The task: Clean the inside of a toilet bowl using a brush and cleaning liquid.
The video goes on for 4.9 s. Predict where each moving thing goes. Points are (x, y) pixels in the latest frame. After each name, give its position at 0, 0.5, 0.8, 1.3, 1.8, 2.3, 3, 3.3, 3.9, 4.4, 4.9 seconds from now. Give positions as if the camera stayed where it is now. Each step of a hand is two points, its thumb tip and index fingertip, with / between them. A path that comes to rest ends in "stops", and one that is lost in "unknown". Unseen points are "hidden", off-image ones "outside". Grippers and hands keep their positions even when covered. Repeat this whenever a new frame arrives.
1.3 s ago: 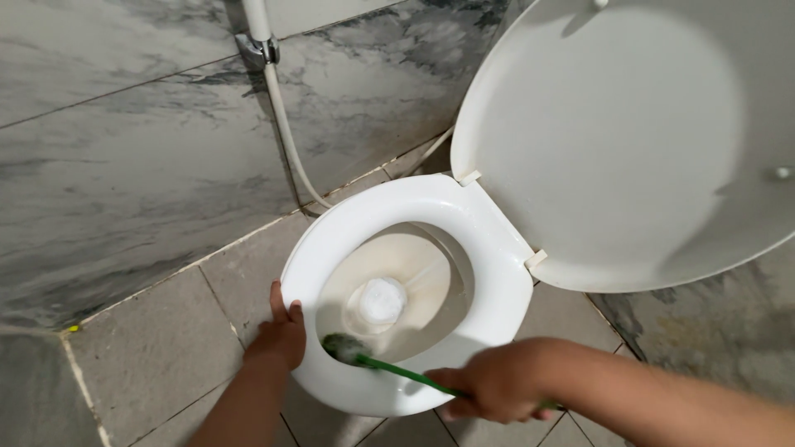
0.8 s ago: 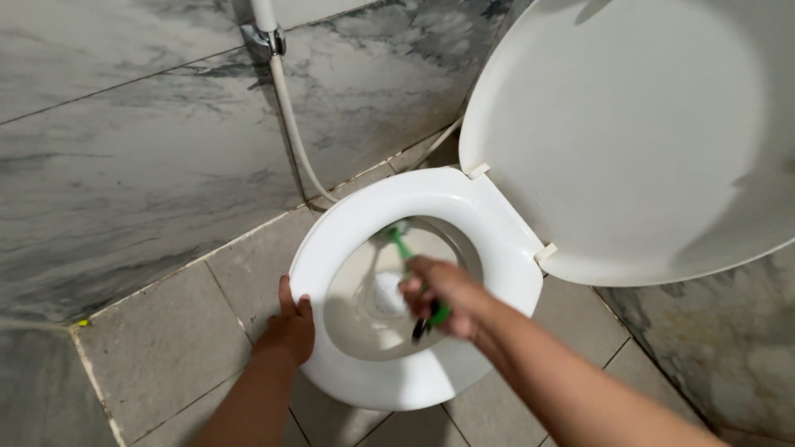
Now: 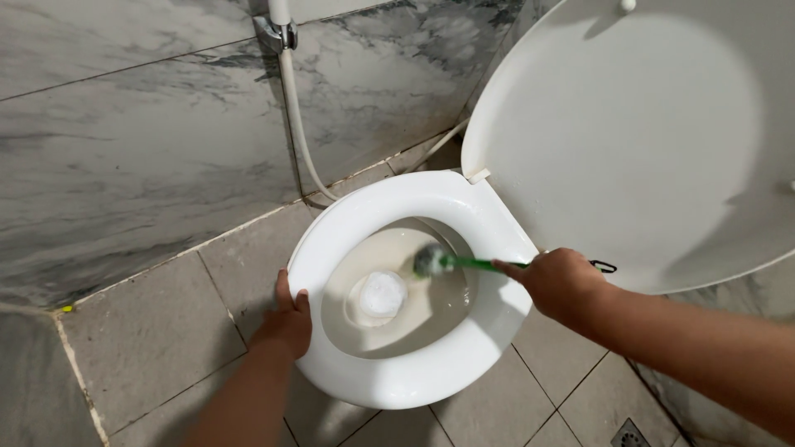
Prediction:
green-handled toilet brush: (491, 264) (491, 247) (506, 283) (492, 292) (475, 284) (457, 283) (396, 301) (443, 325) (388, 304) (399, 293) (391, 278)
left hand: (303, 294)/(280, 272) (298, 294)/(277, 271) (299, 292)/(276, 269) (297, 290)/(275, 268) (298, 290)/(275, 268) (298, 288)/(275, 266) (298, 287)/(276, 265) (299, 287)/(276, 266) (302, 284)/(277, 261) (305, 281)/(281, 260) (309, 229)/(294, 230)
right hand: (548, 287)/(501, 263) (543, 254)/(495, 244) (561, 271)/(512, 269) (542, 269)/(512, 272) (518, 271)/(509, 275) (504, 276)/(471, 281) (424, 311)/(424, 317) (462, 334)/(458, 337) (393, 317)/(391, 326) (403, 291)/(413, 302) (393, 279)/(397, 283)

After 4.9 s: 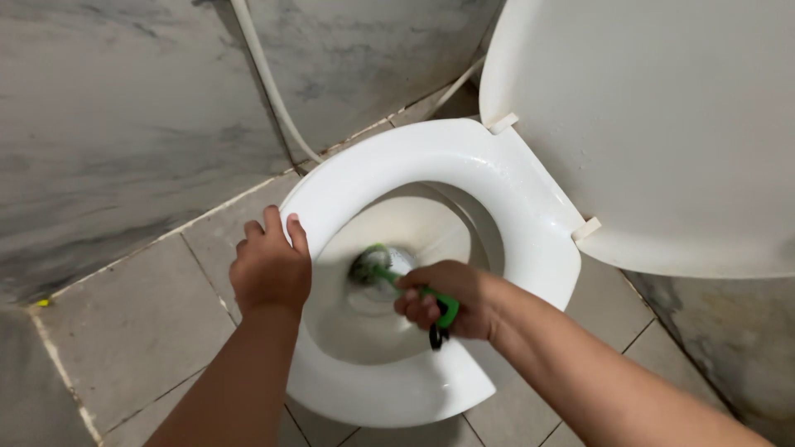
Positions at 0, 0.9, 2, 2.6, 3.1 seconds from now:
green-handled toilet brush: (400, 281) (405, 276) (422, 276) (464, 293) (460, 271)
right hand: (403, 282)/(409, 288) (409, 292)/(422, 303) (463, 301)/(444, 281) (529, 309)/(481, 298) (521, 294)/(476, 282)

